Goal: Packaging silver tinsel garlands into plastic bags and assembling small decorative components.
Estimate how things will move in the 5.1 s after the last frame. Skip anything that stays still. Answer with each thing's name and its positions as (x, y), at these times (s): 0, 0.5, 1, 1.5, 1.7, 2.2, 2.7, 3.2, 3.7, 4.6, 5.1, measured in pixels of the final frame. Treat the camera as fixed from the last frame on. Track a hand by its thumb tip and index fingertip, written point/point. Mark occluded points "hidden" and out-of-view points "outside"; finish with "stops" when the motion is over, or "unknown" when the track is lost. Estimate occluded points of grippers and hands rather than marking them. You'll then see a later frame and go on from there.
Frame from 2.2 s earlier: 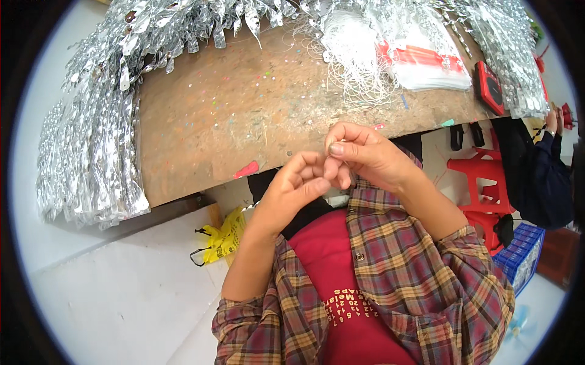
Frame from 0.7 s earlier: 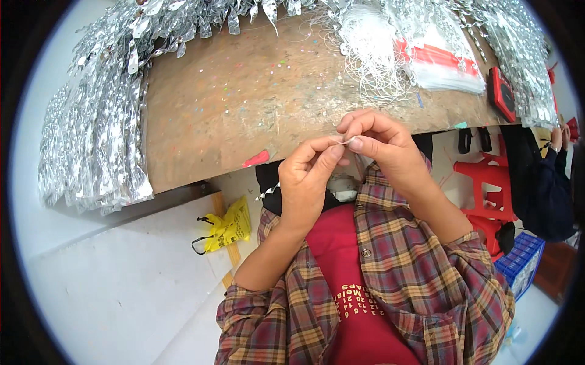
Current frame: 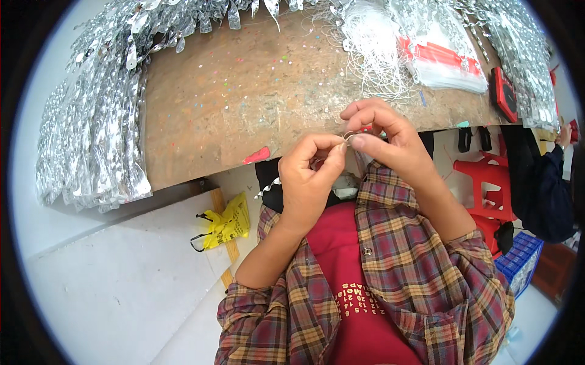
silver spiral strip: (272, 184) (270, 192) (270, 191) (272, 191) (270, 191) (256, 173) (246, 160) (232, 118) (235, 106) stops
silver spiral strip: hidden hidden hidden hidden hidden hidden hidden (386, 18) (315, 146) (284, 113) (325, 131)
thin white string: (348, 137) (347, 144) (352, 144) (355, 139) (358, 140) (338, 149) (283, 109) (237, 79) (202, 60) stops
thin white string: hidden hidden hidden hidden hidden hidden hidden hidden hidden (379, 98) (369, 126)
left hand: (339, 148)/(339, 144) (336, 146)/(342, 142) (339, 146)/(343, 144) (342, 150)/(342, 144) (343, 153)/(343, 145) (319, 151)/(327, 148) (235, 110)/(231, 96) (206, 77)/(196, 69) (278, 68)/(280, 60) (288, 116)/(287, 99) (352, 145)/(349, 123)
right hand: (356, 141)/(355, 136) (357, 146)/(355, 139) (356, 146)/(356, 140) (367, 135)/(368, 134) (374, 129)/(371, 128) (353, 140)/(350, 139) (410, 31)/(414, 24) (397, 60)/(395, 50) (335, 236)/(339, 233) (387, 102)/(388, 100) (385, 128)/(387, 127)

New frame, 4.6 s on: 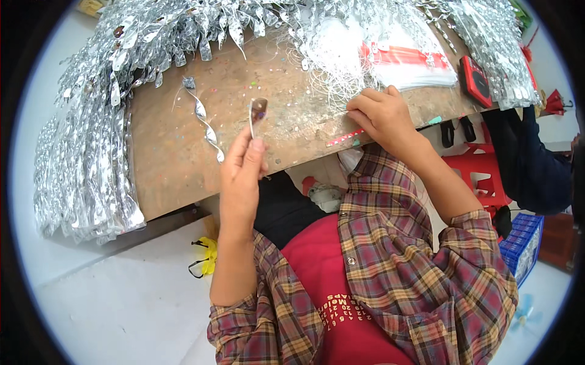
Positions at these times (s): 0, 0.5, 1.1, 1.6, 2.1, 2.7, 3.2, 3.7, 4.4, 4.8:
silver spiral strip: (256, 137) (295, 149) (309, 142) (309, 139) (314, 140) (319, 160) (318, 178) (337, 164) (288, 196) (290, 205)
thin white string: (346, 109) (339, 138) (336, 144) (337, 140) (331, 128) (338, 133) (331, 153) (330, 127) (319, 154) (316, 166)
left hand: (259, 140)/(258, 123) (321, 159)/(318, 138) (325, 152)/(327, 155) (312, 154)/(318, 135) (314, 157)/(320, 137) (329, 176)/(325, 146) (320, 155)/(322, 151) (332, 145)/(325, 132) (290, 206)/(291, 169) (292, 220)/(292, 187)
right hand: (355, 112)/(355, 110) (355, 138)/(357, 136) (346, 138)/(341, 131) (353, 145)/(351, 142) (349, 133)/(349, 133) (343, 138)/(344, 135) (341, 153)/(337, 149) (339, 132)/(333, 140) (345, 118)/(340, 125) (337, 124)/(332, 132)

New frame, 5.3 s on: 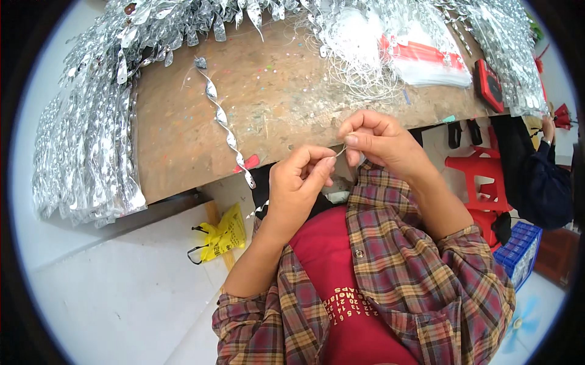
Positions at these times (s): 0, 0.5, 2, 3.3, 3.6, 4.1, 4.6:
silver spiral strip: (261, 208) (266, 201) (258, 207) (256, 207) (258, 208) (263, 206) (203, 137)
thin white string: (340, 151) (336, 146) (332, 153) (334, 145) (335, 146) (354, 137) hidden
left hand: (330, 160)/(330, 154) (330, 155)/(331, 150) (323, 155)/(331, 150) (319, 153)/(323, 150) (322, 154)/(325, 149) (348, 184)/(357, 159) (194, 89)/(189, 79)
right hand: (350, 138)/(342, 136) (348, 148)/(344, 141) (341, 151)/(340, 146) (345, 151)/(337, 136) (337, 163)/(324, 138) (354, 103)/(354, 104) (367, 92)/(363, 79)

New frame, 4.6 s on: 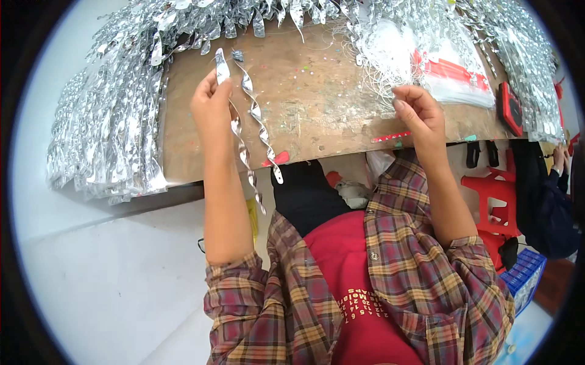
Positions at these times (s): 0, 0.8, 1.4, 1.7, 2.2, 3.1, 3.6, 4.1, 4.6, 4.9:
silver spiral strip: (256, 112) (237, 134) (240, 138) stops
silver spiral strip: (237, 128) (227, 137) stops
silver spiral strip: hidden hidden (421, 106) (336, 139) (322, 132) (353, 122) (337, 119) (348, 136) (356, 140) (357, 142)
thin white string: hidden hidden hidden hidden (393, 107) (377, 126) (364, 131) (375, 131) (377, 123) (376, 122)
left hand: (232, 80)/(227, 71) (241, 135)/(228, 104) (356, 129)/(353, 113) (338, 79)/(338, 71) (331, 135)/(327, 113) (371, 136)/(367, 129) (361, 134)/(357, 135) (351, 155)/(350, 141) (360, 163)/(353, 139) (362, 165)/(355, 139)
right hand: (398, 104)/(395, 92) (440, 93)/(439, 89) (417, 162)/(417, 176) (350, 227)/(361, 227) (401, 110)/(402, 108) (389, 140)/(387, 136) (373, 144)/(369, 128) (389, 136)/(389, 135) (394, 134)/(393, 132) (393, 133)/(393, 132)

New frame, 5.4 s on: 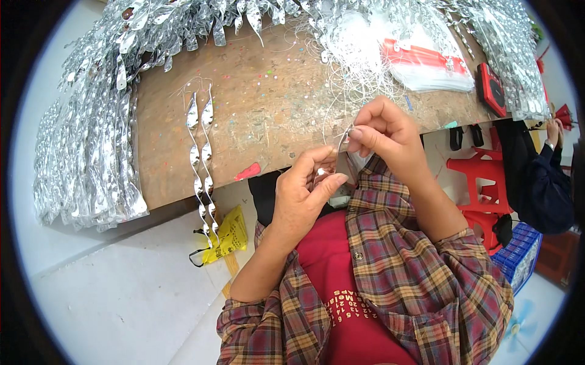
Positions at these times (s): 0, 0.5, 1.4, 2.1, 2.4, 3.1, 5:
silver spiral strip: (336, 155) (339, 169) (339, 142) (309, 171) (314, 180) (259, 215) (262, 209)
thin white string: (350, 129) (345, 148) (352, 120) (342, 136) (341, 146) (330, 136) (333, 151)
left hand: (341, 178)/(334, 153) (333, 155)/(337, 145) (345, 149)/(342, 115) (310, 180)/(310, 152) (318, 189)/(321, 163) (322, 147)/(323, 143) (329, 154)/(328, 153)
right hand: (356, 132)/(355, 124) (355, 142)/(351, 139) (365, 104)/(357, 111) (375, 94)/(366, 100) (368, 99)/(360, 105) (373, 88)/(366, 74) (338, 145)/(339, 142)

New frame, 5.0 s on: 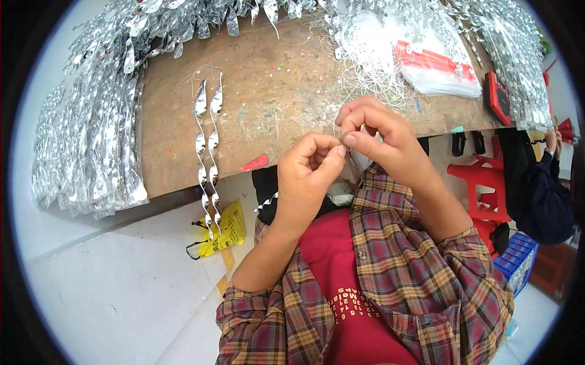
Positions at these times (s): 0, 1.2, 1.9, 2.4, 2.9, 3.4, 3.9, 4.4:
silver spiral strip: (270, 201) (265, 206) (267, 205) (266, 206) (261, 211) (267, 207) (318, 156) (228, 120)
thin white string: (345, 146) (343, 138) (346, 148) (350, 137) (344, 140) (351, 135) hidden hidden
left hand: (340, 149)/(340, 148) (335, 144)/(338, 141) (335, 149)/(336, 146) (336, 152)/(337, 145) (332, 144)/(334, 139) (342, 157)/(345, 149) (317, 166)/(315, 149) (231, 121)/(229, 101)
right hand: (351, 140)/(351, 138) (352, 141)/(352, 136) (353, 151)/(350, 141) (370, 131)/(369, 127) (350, 150)/(340, 135) (353, 121)/(356, 122) (413, 69)/(405, 65) (395, 90)/(391, 83)

